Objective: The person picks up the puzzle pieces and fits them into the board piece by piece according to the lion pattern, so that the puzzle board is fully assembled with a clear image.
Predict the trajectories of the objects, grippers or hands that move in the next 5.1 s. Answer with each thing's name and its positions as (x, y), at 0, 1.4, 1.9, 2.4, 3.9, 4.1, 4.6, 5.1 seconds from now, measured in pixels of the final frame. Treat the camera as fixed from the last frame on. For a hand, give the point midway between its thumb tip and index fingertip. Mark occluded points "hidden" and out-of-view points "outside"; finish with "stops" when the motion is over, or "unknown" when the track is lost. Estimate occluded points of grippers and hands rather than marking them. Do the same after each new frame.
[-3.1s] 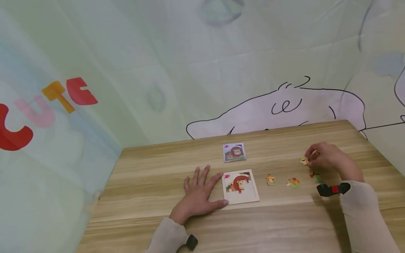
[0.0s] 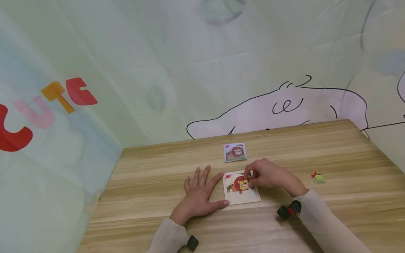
orange lion cub puzzle piece: hidden hidden hidden hidden (263, 168) (258, 166) (248, 169) (241, 177)
right hand: (239, 181) (239, 181) (238, 181) (255, 175) (253, 165) (249, 163) (239, 165) (232, 174)

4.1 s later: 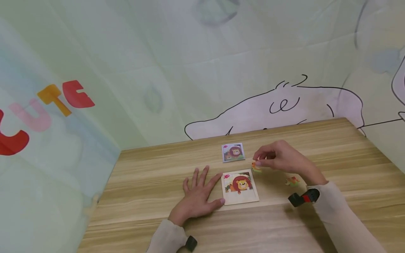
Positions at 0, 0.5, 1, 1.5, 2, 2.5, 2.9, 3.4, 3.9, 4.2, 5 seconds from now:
orange lion cub puzzle piece: (256, 166) (246, 169) (239, 176) (233, 186) (231, 195) stops
right hand: (247, 163) (237, 165) (230, 174) (223, 182) (220, 191) (220, 191) (222, 183) (240, 176) (271, 179) (282, 179) (285, 178)

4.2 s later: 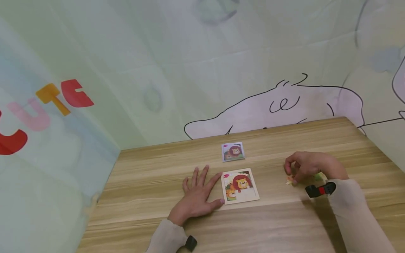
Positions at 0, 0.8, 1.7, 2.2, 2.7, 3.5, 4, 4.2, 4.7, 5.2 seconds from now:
orange and green lion body puzzle piece: (291, 180) (290, 180) (276, 174) (262, 173) (250, 180) (241, 193) stops
right hand: (282, 178) (285, 177) (266, 171) (253, 171) (240, 177) (231, 190) (230, 190) (229, 191) (229, 192) (231, 188)

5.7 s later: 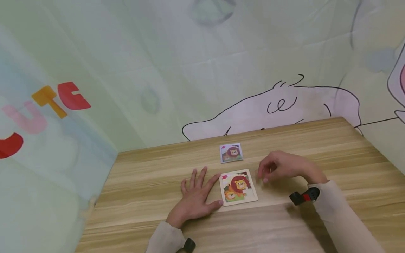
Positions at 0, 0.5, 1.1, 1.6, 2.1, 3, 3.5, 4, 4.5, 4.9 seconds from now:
green puzzle piece with red tip: (314, 176) (314, 176) (314, 176) (314, 176) (314, 176) (314, 175) (313, 174) (299, 168) (273, 173) (257, 184)
right hand: (253, 179) (283, 167) (303, 164) (307, 168) (305, 169) (301, 172) (301, 171) (288, 165) (262, 169) (247, 179)

